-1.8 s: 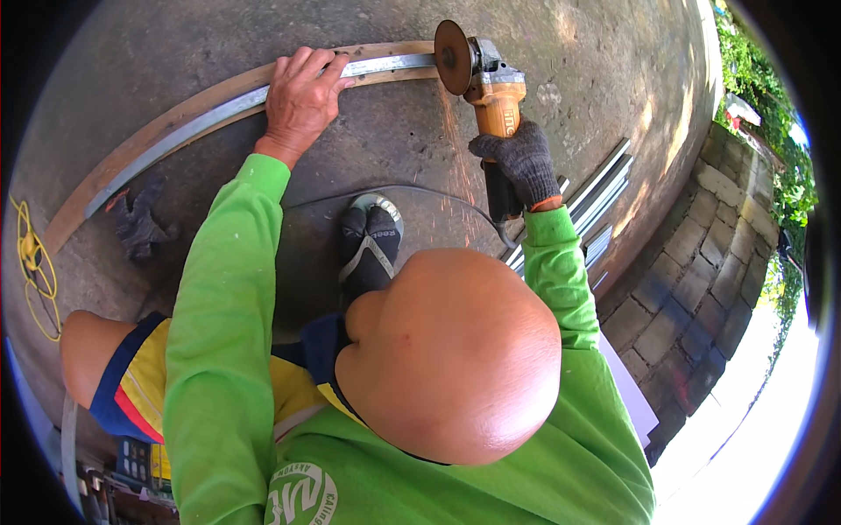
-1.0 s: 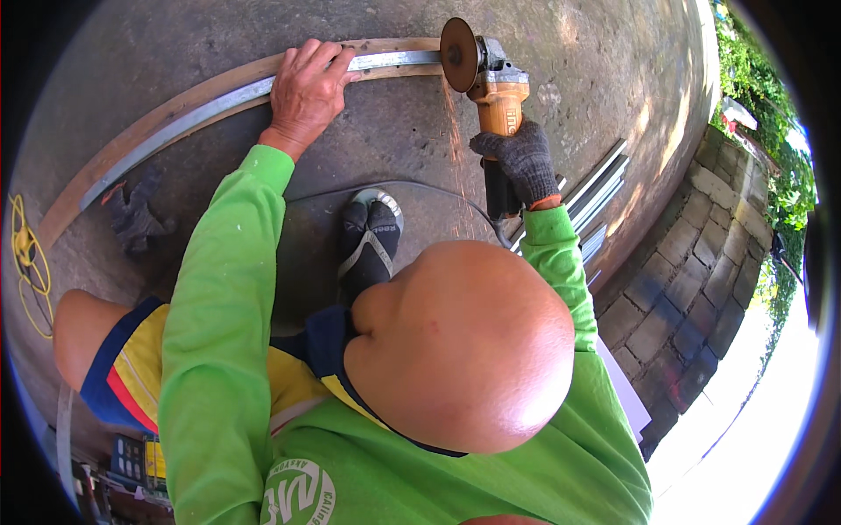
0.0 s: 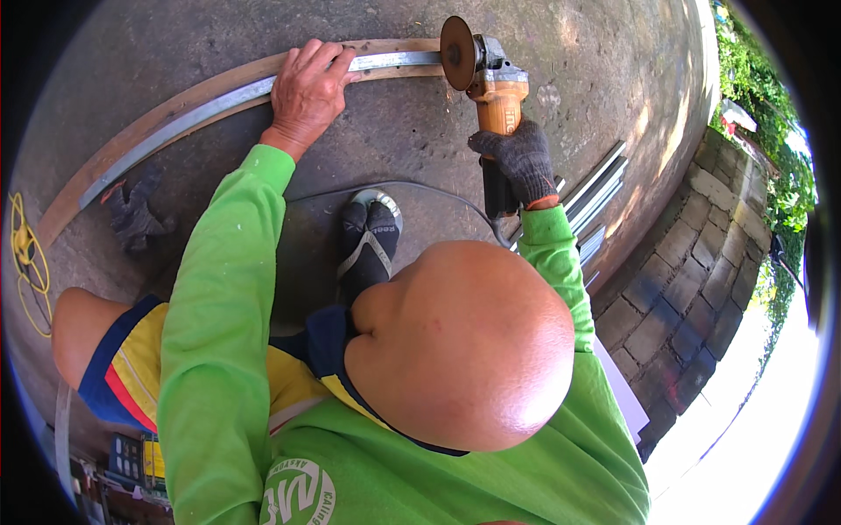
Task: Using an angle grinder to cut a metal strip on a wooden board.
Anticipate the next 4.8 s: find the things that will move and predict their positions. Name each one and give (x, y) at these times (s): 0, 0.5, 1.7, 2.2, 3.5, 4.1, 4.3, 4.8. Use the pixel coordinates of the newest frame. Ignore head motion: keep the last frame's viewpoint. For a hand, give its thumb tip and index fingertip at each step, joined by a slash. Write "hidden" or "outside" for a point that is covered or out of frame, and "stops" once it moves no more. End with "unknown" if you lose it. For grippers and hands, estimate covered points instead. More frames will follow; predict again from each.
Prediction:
orange angle grinder: (498, 108) (495, 106) (525, 174) (510, 154) (504, 154) (509, 158) (510, 160) (516, 161)
long silver metal strip: (247, 92) (245, 93) (254, 89) (261, 108) (258, 123) (263, 119) (269, 116) (270, 106)
left hand: (353, 75)/(352, 55) (353, 74)/(351, 56) (335, 63)/(328, 52) (338, 106)/(338, 80) (342, 126)/(342, 104) (344, 122)/(334, 96) (350, 115)/(347, 88) (347, 100)/(350, 68)
right hand: (471, 139)/(489, 134) (470, 137)/(488, 130) (502, 198)/(502, 193) (499, 190)/(513, 161) (501, 187)/(512, 154) (499, 192)/(513, 163) (497, 193)/(510, 165) (489, 190)/(498, 177)

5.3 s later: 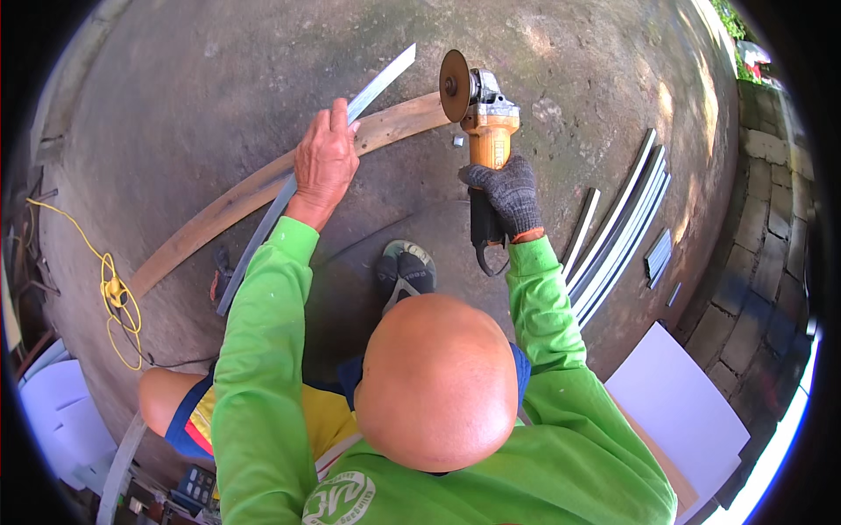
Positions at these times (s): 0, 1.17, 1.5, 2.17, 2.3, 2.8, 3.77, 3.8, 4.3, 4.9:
orange angle grinder: (489, 142) (459, 122) (459, 123) (463, 121) (461, 121) (467, 124) (530, 149) (535, 153) (561, 204) (547, 195)
long silver metal strip: (305, 164) (315, 157) (315, 158) (316, 160) (316, 160) (319, 162) (303, 160) (300, 161) (291, 175) (284, 182)
right hand: (461, 175)/(482, 171) (428, 152)/(459, 145) (428, 151)/(460, 143) (433, 151)/(462, 146) (432, 152)/(461, 147) (433, 154)/(466, 149) (495, 171)/(500, 169) (505, 175)/(509, 172) (543, 217)/(537, 204) (539, 209)/(529, 193)

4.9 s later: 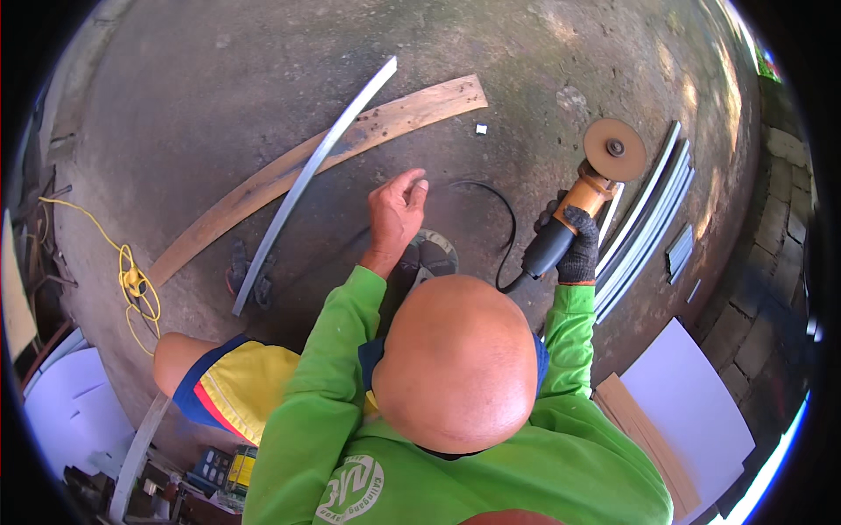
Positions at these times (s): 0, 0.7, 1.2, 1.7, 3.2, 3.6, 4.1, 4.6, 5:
orange angle grinder: (583, 199) (588, 186) (591, 210) (588, 219) (603, 241) (589, 201) (601, 178) (602, 211) (595, 212)
long silver metal strip: (305, 175) (305, 175) (305, 175) (305, 175) (305, 175) (319, 186) (142, 130) (321, 151) (332, 155)
left hand: (429, 181)/(425, 173) (319, 204)/(343, 213) (390, 205)/(391, 214) (343, 207)/(350, 223) (297, 222)/(319, 231) (276, 221)/(290, 227) (81, 127)/(100, 116) (376, 129)/(367, 106) (378, 146)/(378, 124)
right hand: (575, 214)/(566, 196) (575, 197)/(565, 171) (576, 222)/(566, 204) (574, 234)/(566, 214) (591, 256)/(585, 234) (581, 222)/(571, 199) (587, 200)/(576, 177) (589, 227)/(580, 205) (581, 229)/(575, 207)

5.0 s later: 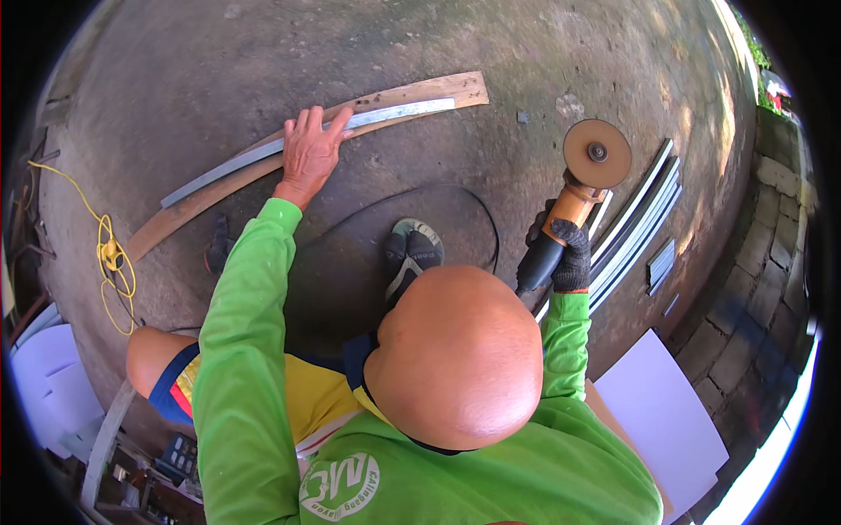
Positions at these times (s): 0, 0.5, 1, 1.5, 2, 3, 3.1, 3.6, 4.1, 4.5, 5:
orange angle grinder: (570, 209) (560, 191) (552, 178) (537, 172) (524, 137) (498, 122) (498, 122) (491, 122) (489, 123) stops
long silver metal strip: (300, 138) (298, 136) (296, 134) (266, 153) (268, 150) (270, 150) (269, 151) (267, 152) stops
left hand: (347, 132)/(349, 109) (345, 129)/(354, 105) (349, 141)/(349, 104) (315, 156)/(307, 123) (338, 138)/(335, 118) (335, 137)/(328, 122) (333, 137)/(327, 122) (332, 139)/(327, 124) stops
right hand: (556, 224)/(549, 203) (546, 210)/(537, 190) (539, 202)/(530, 182) (525, 196)/(519, 180) (510, 174)/(517, 152) (495, 161)/(497, 129) (495, 161)/(497, 129) (489, 161)/(490, 130) (486, 162)/(487, 132) (483, 163)/(484, 132) (480, 164)/(483, 133)

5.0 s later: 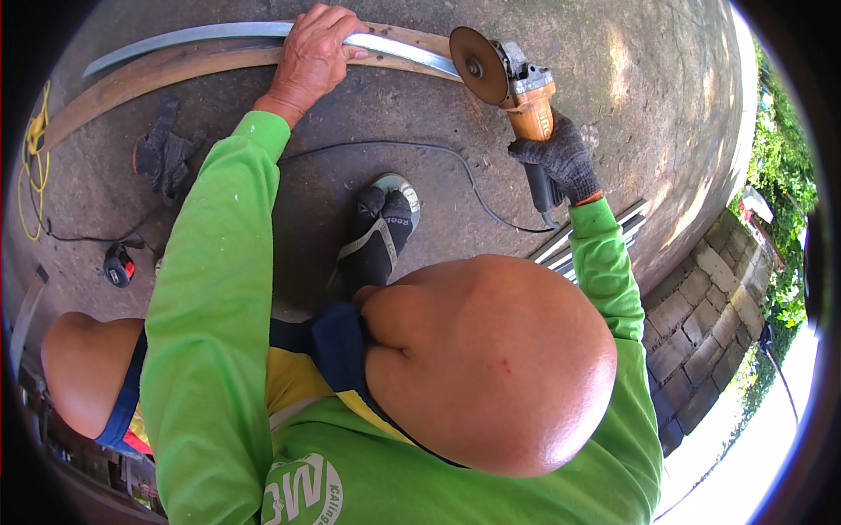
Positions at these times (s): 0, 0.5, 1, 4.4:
orange angle grinder: (530, 114) (525, 114) (520, 115) (512, 122)
long silver metal strip: (276, 29) (274, 30) (271, 32) (258, 31)
left hand: (360, 46)/(363, 26) (357, 48)/(360, 28) (353, 50)/(356, 30) (340, 50)/(343, 31)
right hand: (508, 149)/(520, 119) (504, 147)/(517, 117) (500, 150)/(514, 119) (489, 158)/(505, 127)

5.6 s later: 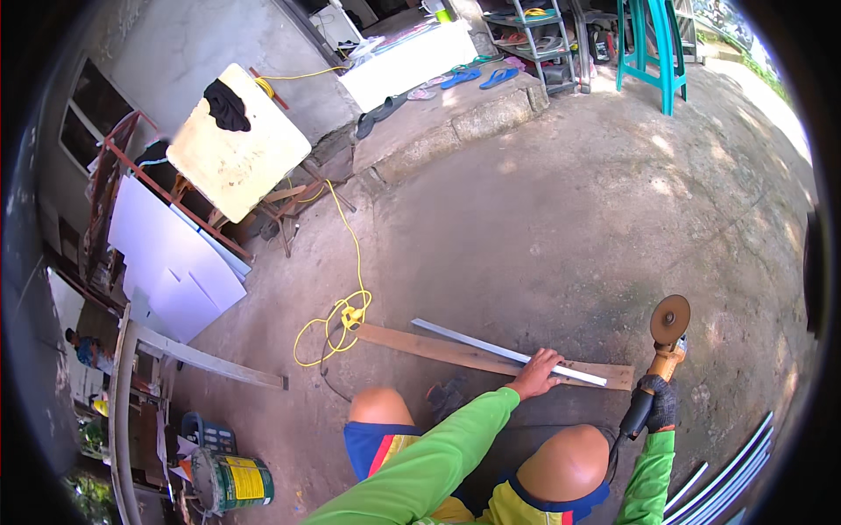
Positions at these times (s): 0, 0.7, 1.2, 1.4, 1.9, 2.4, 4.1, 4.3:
orange angle grinder: (662, 366) (694, 314) (686, 350) (667, 378) (655, 397) stops
left hand: (559, 379)/(565, 358) (613, 388)/(629, 367) (550, 380)/(549, 353) (550, 373)/(553, 346) (559, 371)/(562, 359) stops
right hand: (647, 378)/(650, 374) (684, 304)/(672, 306) (676, 359)/(673, 351) (652, 397)/(658, 389) (641, 424)/(652, 407) stops

